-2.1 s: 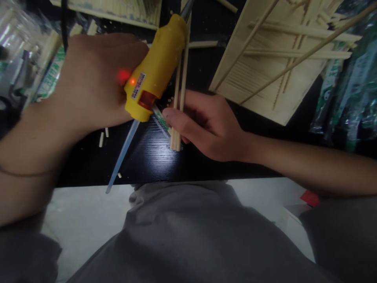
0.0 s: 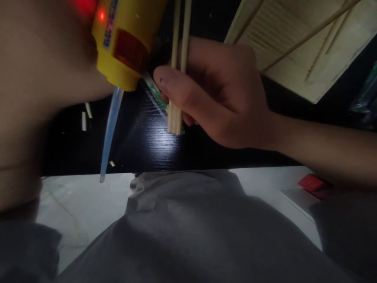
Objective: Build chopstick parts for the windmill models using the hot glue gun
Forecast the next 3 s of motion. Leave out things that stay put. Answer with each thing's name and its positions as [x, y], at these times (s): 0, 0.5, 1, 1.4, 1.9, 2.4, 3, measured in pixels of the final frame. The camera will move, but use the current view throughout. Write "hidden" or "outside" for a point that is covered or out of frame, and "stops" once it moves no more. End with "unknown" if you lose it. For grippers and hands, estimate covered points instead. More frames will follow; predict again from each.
yellow hot glue gun: hidden outside [141, 9] [141, 7] [140, 4] [141, 2] outside

